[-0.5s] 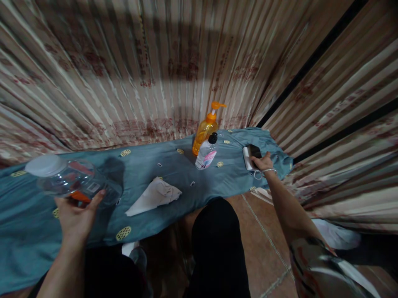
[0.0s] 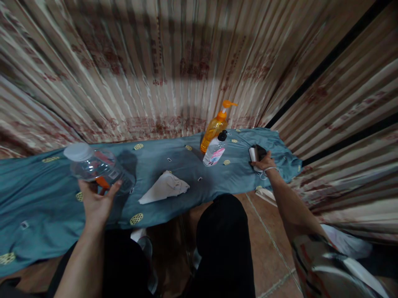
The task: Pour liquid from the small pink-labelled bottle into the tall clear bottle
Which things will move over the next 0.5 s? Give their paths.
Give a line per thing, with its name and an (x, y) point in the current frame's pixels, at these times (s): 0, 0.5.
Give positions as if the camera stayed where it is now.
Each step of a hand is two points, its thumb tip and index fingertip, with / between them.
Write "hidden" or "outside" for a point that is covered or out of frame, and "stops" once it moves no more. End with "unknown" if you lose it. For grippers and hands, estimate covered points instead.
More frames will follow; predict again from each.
white power bank bundled with black phone: (257, 155) (248, 174)
left hand: (129, 179)/(97, 170) (128, 213)/(88, 196)
right hand: (250, 164)/(270, 152) (243, 178)/(257, 168)

